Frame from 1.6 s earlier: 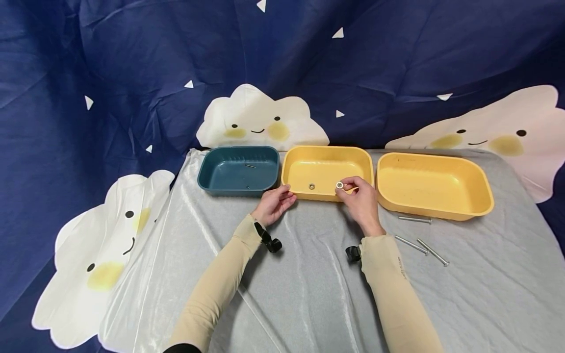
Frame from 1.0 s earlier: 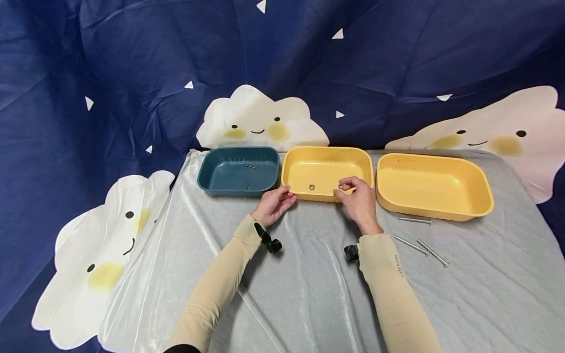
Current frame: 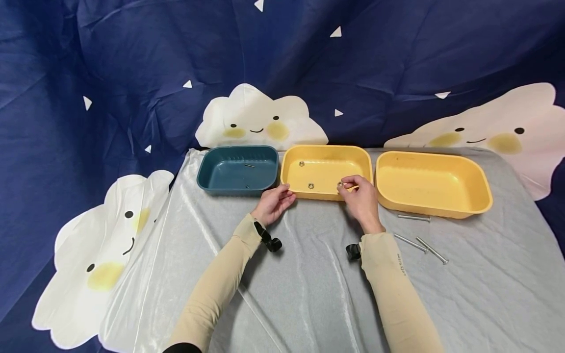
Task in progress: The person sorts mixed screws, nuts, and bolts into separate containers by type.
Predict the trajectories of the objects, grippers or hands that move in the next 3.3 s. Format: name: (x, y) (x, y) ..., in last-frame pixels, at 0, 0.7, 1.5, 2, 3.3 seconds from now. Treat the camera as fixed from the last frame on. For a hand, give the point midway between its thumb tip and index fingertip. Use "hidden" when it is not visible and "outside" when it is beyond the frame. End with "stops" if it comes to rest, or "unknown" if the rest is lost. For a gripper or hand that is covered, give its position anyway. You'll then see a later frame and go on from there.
left hand: (296, 187) (303, 190) (353, 206) (371, 211) (405, 229)
right hand: (347, 184) (353, 185) (414, 176) (476, 176) (499, 195)

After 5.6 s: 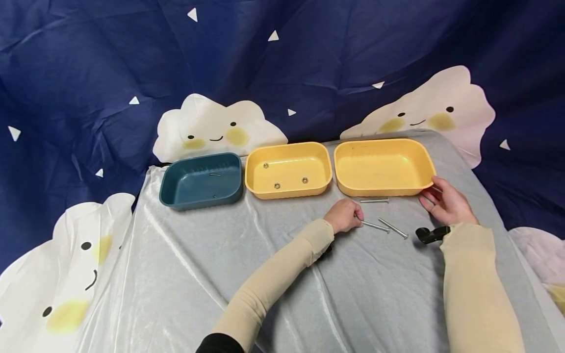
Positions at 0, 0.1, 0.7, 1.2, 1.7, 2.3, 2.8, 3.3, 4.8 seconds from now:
long silver bolt: (374, 226) (374, 226) (373, 224) (368, 222) (367, 222) (368, 222) (368, 213) (364, 199) (355, 185)
left hand: (368, 223) (368, 224) (366, 220) (366, 219) (368, 222) (369, 220) (368, 213) (366, 201) (361, 187)

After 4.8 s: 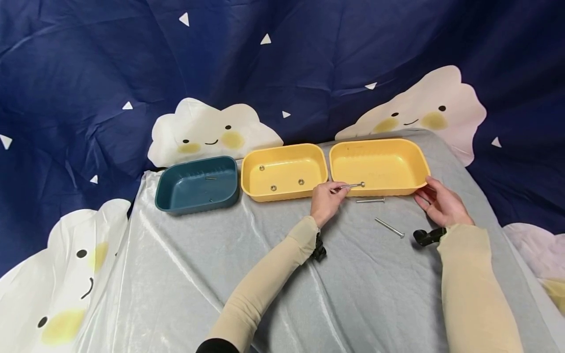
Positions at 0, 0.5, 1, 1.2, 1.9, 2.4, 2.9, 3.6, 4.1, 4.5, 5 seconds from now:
long silver bolt: (350, 185) (345, 185) (369, 163) stops
left hand: (356, 188) (354, 188) (353, 190) (354, 190) (370, 201) (384, 214) (386, 220) (384, 222) (383, 224) (381, 226) (380, 221)

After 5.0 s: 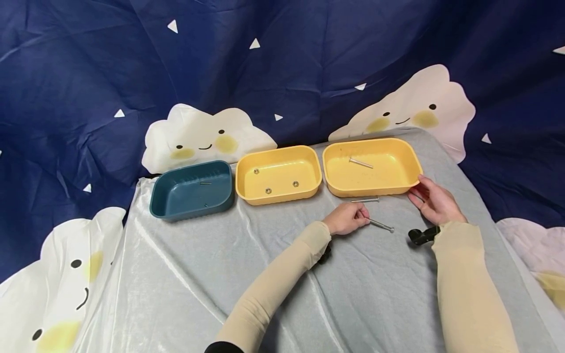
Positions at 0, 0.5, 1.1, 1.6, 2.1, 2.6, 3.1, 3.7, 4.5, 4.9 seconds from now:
long silver bolt: (379, 224) (378, 224) (378, 224) (378, 225) (378, 222) (379, 219) (382, 212) (373, 199) (351, 189) (349, 187)
left hand: (374, 220) (376, 222) (378, 223) (379, 222) (379, 220) (378, 218) (381, 211) (373, 199) (355, 189) (351, 189)

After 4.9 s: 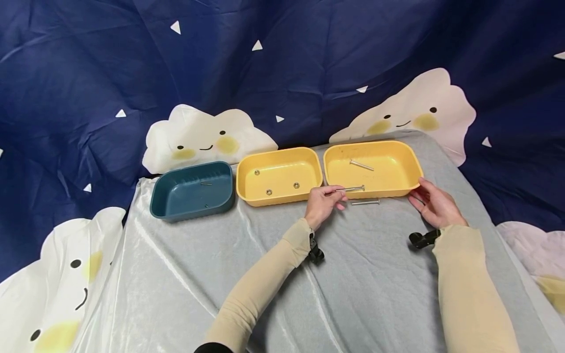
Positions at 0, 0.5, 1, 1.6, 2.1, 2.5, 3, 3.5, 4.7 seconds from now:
left hand: (352, 191) (352, 190) (349, 187) (353, 193) (362, 203) (363, 206) stops

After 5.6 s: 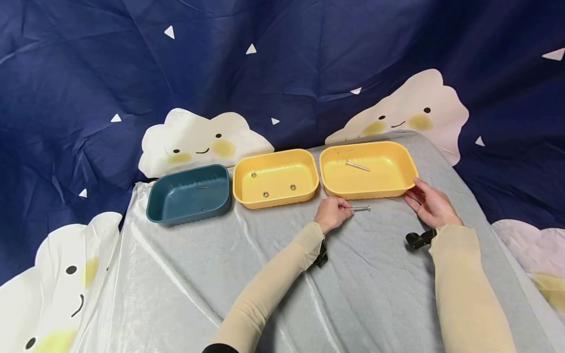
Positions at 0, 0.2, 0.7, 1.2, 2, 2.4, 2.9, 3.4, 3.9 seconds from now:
long silver bolt: (356, 209) (356, 208) (356, 206) (358, 206) (357, 195) (348, 189) (342, 186) (341, 187) (334, 189)
left hand: (359, 210) (359, 210) (359, 208) (362, 208) (361, 197) (353, 190) (348, 188) stops

